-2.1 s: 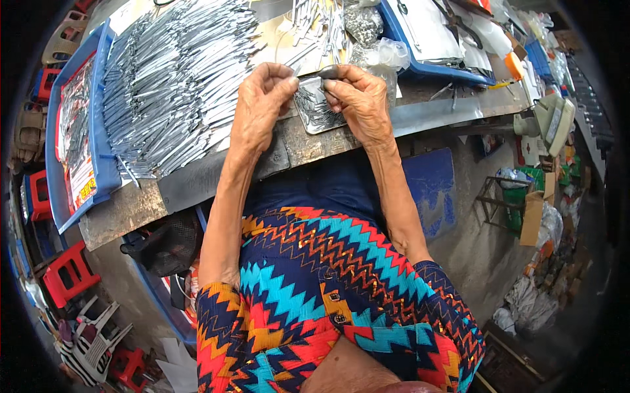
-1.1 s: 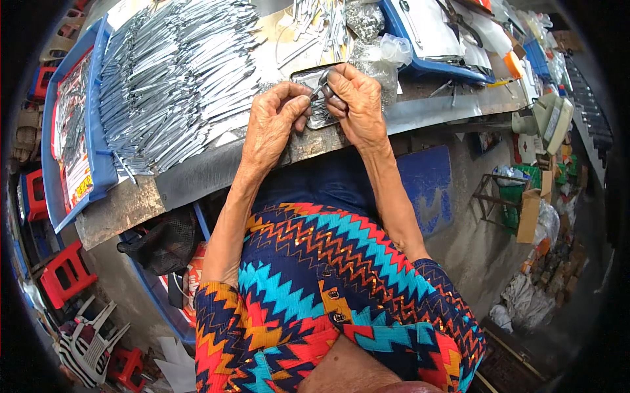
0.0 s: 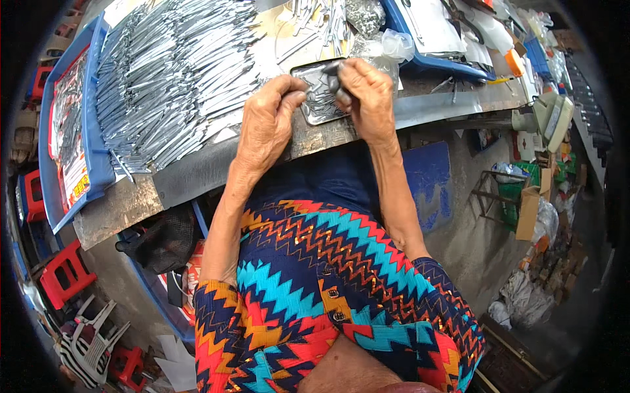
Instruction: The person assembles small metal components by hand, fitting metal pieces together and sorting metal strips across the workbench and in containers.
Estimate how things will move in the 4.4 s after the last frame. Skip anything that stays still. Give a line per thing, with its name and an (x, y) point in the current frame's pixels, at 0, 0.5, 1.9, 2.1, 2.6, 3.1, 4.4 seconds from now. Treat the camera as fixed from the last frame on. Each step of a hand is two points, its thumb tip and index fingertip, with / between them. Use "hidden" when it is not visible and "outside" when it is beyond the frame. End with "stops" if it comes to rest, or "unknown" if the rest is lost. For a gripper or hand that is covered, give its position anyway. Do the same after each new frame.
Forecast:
thin silver metal strip: hidden hidden (298, 56) (301, 76) (312, 88) (307, 88) (315, 98)
left hand: (300, 94)/(301, 91) (231, 96)/(238, 83) (295, 76)/(296, 68) (299, 90)/(300, 77) (304, 99)/(304, 92) (298, 101)/(303, 94) (297, 108)/(301, 103)
right hand: (342, 68)/(332, 71) (329, 80)/(334, 76) (337, 73)/(333, 67) (336, 75)/(327, 68) (330, 75)/(326, 72) (327, 74)/(320, 71) (331, 90)/(327, 96)

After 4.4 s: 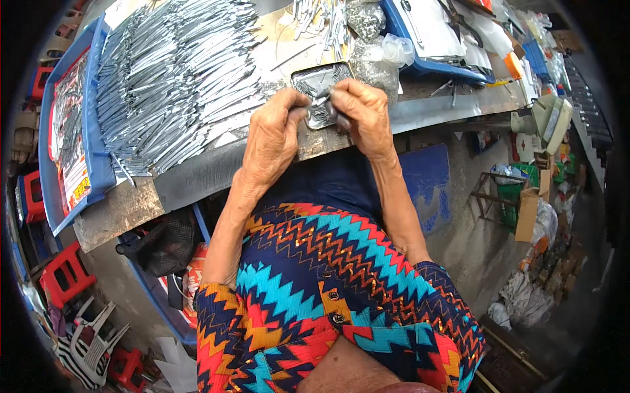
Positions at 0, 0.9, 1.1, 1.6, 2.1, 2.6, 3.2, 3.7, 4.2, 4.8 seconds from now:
thin silver metal strip: (294, 56) (294, 56) (294, 56) (293, 52) (280, 62) (322, 84) (324, 88) (323, 90) (320, 99) (318, 117)
left hand: (299, 112)/(303, 107) (264, 62)/(270, 53) (279, 60)/(278, 49) (277, 54)/(276, 48) (281, 67)/(270, 51) (313, 94)/(313, 87) (316, 99)/(314, 92) (315, 101)/(315, 94) (314, 108)/(313, 101) (307, 123)/(307, 118)
right hand: (333, 94)/(329, 100) (315, 90)/(314, 82) (311, 91)/(312, 81) (330, 84)/(334, 79) (337, 78)/(330, 72) (333, 70)/(325, 72) (334, 74)/(325, 77) (332, 75)/(323, 79) (325, 90)/(325, 94) (329, 108)/(330, 110)

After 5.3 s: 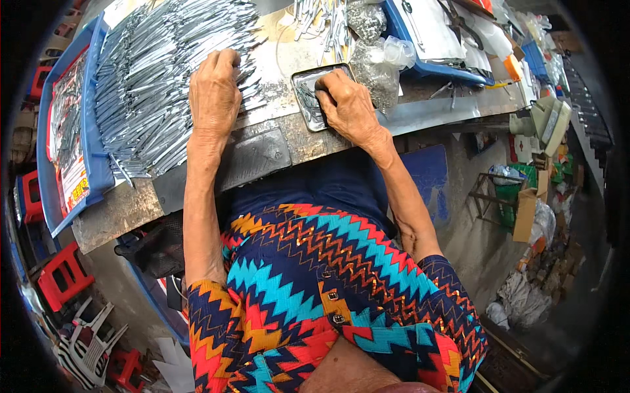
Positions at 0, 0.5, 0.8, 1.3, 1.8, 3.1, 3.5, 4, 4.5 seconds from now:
thin silver metal strip: hidden hidden hidden hidden hidden hidden (291, 47) (314, 96) (317, 95)
left hand: (232, 71)/(235, 63) (226, 83)/(235, 66) (243, 86)/(253, 67) (284, 67)/(283, 60) (297, 41)/(291, 38) (290, 51)/(288, 38) (283, 63)/(287, 47) (308, 103)/(308, 103) (310, 106)/(312, 105)
right hand: (321, 92)/(324, 88) (319, 94)/(319, 85) (356, 102)/(365, 94) (350, 86)/(355, 87) (324, 86)/(335, 78) (328, 90)/(335, 93) (323, 88)/(326, 86) (326, 92)/(327, 90) (330, 80)/(327, 83)

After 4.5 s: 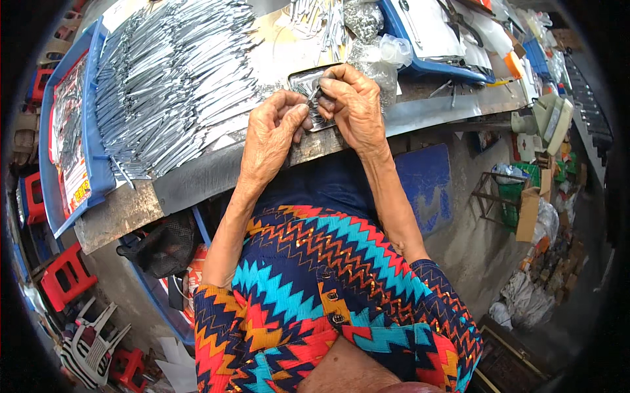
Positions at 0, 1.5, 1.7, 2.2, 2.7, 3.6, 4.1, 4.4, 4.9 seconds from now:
thin silver metal strip: hidden hidden hidden hidden hidden (305, 67) (286, 66) (300, 79) (308, 94)
left hand: (306, 107)/(309, 105) (229, 86)/(236, 71) (224, 95)/(234, 76) (296, 41)/(298, 34) (314, 46)/(310, 31) (297, 80)/(291, 82) (284, 85)/(281, 78) (301, 95)/(298, 90) (302, 114)/(304, 109)
right hand: (326, 80)/(323, 83) (326, 90)/(327, 88) (314, 88)/(321, 84) (307, 91)/(309, 84) (321, 97)/(327, 88) (299, 104)/(307, 96) (296, 99)/(304, 95) (310, 95)/(308, 92) (330, 68)/(321, 75)

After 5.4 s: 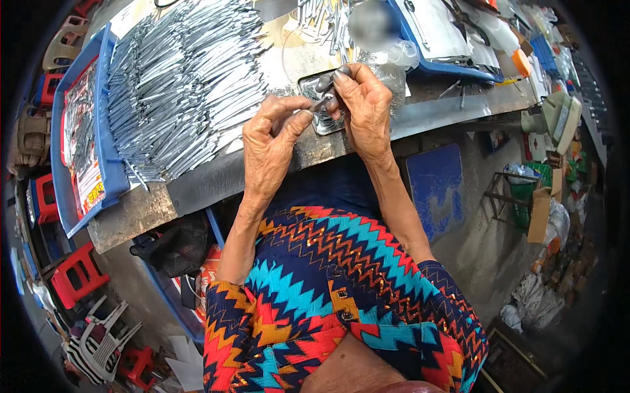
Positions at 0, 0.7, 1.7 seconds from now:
right hand: (339, 75)/(333, 79) (335, 78)/(332, 78) (328, 90)/(327, 95)

